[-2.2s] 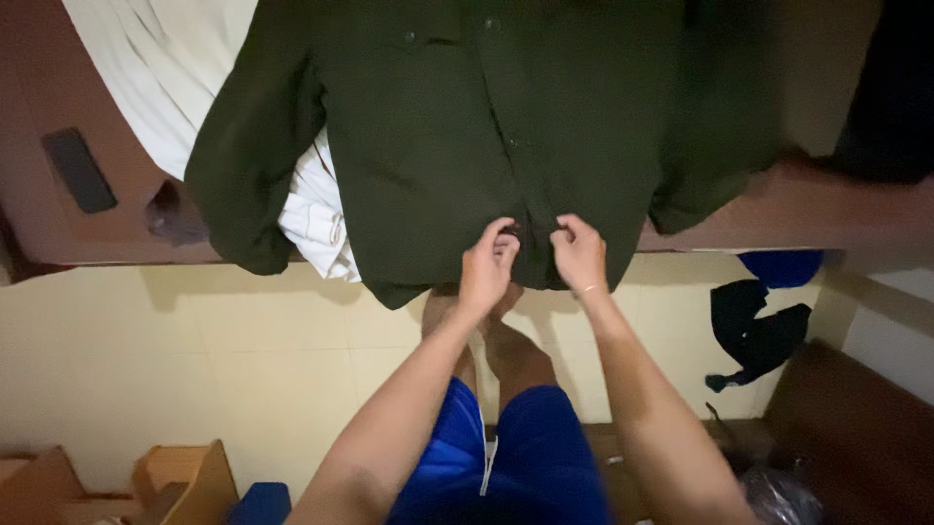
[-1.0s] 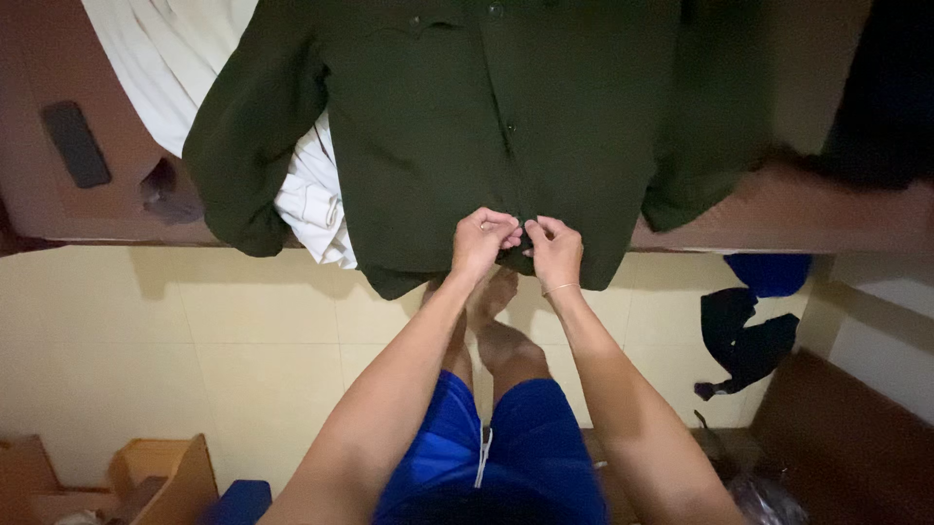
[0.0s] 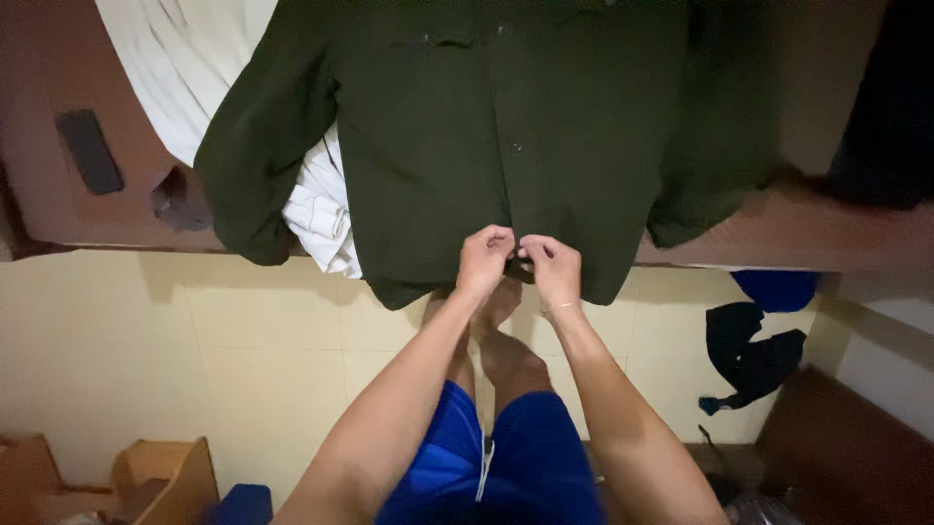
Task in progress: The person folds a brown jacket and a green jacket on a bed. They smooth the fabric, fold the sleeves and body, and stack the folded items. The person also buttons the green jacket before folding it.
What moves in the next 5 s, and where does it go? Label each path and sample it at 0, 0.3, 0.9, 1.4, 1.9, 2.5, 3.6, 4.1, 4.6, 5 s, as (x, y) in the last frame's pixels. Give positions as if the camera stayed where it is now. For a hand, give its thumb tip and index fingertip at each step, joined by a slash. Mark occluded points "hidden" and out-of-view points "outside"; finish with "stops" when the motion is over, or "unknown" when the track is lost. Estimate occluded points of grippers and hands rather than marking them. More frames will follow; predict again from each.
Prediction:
dark green button-up jacket: (502, 102) (501, 97) (502, 99) (501, 110) (500, 112) (507, 106) (523, 87) (538, 98) (555, 55) (533, 52)
left hand: (513, 234)/(516, 237) (521, 233)/(515, 233) (516, 235)/(513, 238) (510, 257)/(509, 234) (513, 251)/(505, 245) (508, 229)/(500, 232) (835, 161)/(801, 163) (749, 92)/(716, 64) outside outside
right hand: (527, 240)/(518, 240) (527, 238)/(519, 238) (526, 242)/(521, 244) (522, 250)/(522, 261) (528, 252)/(535, 253) (595, 229)/(596, 226) outside outside (688, 339)/(640, 286) (530, 292)/(524, 238)

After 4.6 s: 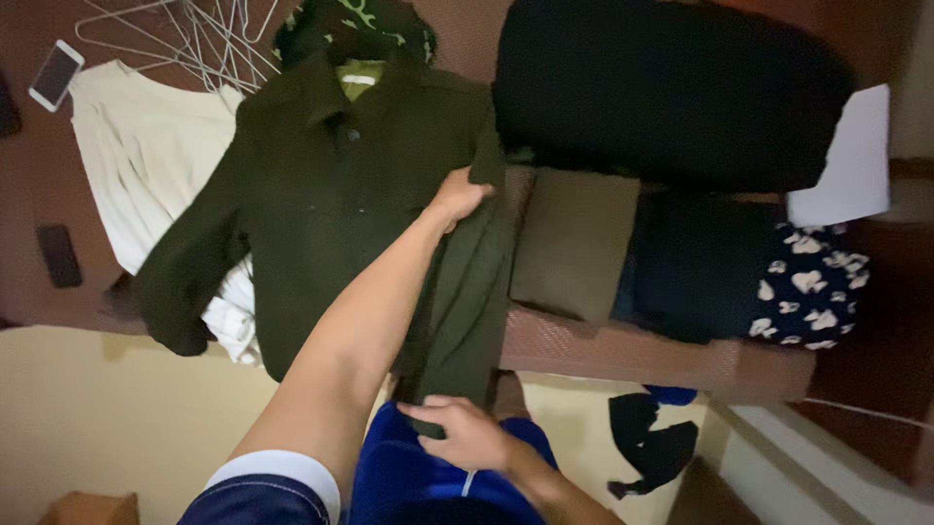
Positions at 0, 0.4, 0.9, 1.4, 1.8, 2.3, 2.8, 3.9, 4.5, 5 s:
dark green button-up jacket: (358, 241) (369, 217) (356, 195) (347, 186) (346, 184) (356, 226) (329, 233) (327, 226) (301, 231) (318, 215)
left hand: (501, 181)/(481, 166) (455, 149)/(457, 153) (483, 101)/(470, 105) (458, 79)/(453, 93) (465, 55)/(459, 62) (409, 283)/(378, 262) (325, 339)/(319, 338) (338, 259)/(324, 241) (218, 300)/(208, 303) (148, 330)/(180, 328)
right hand: (423, 442)/(399, 402) (363, 389)/(364, 346) (482, 259)/(489, 258) (519, 218)/(508, 217) (530, 226)/(516, 234) (485, 280)/(507, 267) (364, 284)/(373, 242) (450, 109)/(460, 87) (296, 181)/(299, 161) (218, 239)/(226, 231)

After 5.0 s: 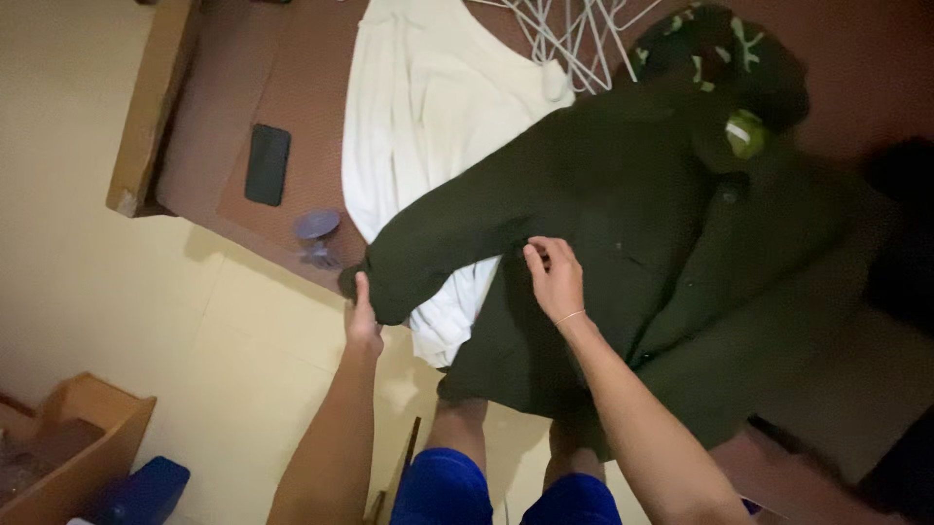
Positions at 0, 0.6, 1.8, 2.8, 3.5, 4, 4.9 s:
dark green button-up jacket: (664, 284) (652, 276) (650, 295) (649, 310) (663, 290) (674, 299) (619, 287)
left hand: (360, 280)/(372, 283) (271, 255)/(278, 247) (250, 204)/(256, 222) (577, 289)/(552, 246) (547, 209)/(530, 200) (523, 289)/(500, 275) (449, 401)/(438, 387)
right hand: (528, 249)/(532, 241) (540, 237)/(542, 234) (555, 216)/(563, 198) (650, 366)/(650, 368) (571, 150)/(590, 152) (568, 227)/(589, 183) (646, 467)/(642, 455)

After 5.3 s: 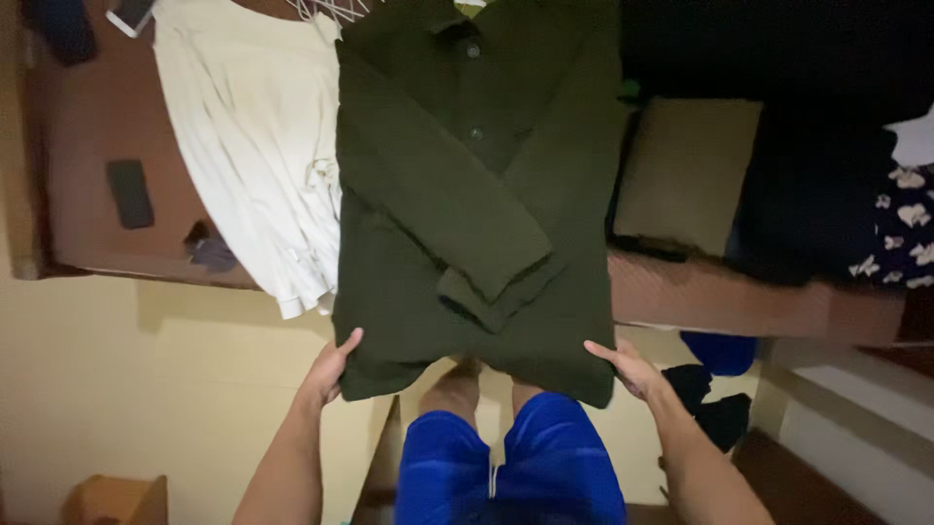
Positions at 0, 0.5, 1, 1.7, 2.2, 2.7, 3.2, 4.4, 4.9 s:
dark green button-up jacket: (476, 182) (481, 238) (474, 203) (481, 117) (474, 120) (465, 130) (478, 148) (471, 124) (481, 110)
left hand: (359, 328)/(366, 328) (336, 395)/(324, 359) (275, 228)/(318, 225) (451, 225)/(429, 163) (429, 135)/(403, 134) (435, 221)/(433, 178) (345, 242)/(348, 247) (397, 120)/(386, 119) (373, 97)/(347, 87)
right hand: (589, 341)/(586, 339) (640, 384)/(649, 350) (684, 229)/(667, 239) (602, 164)/(629, 107) (551, 71)/(562, 73) (498, 183)/(490, 153) (613, 217)/(645, 218) (569, 146)/(581, 133) (606, 133)/(645, 104)

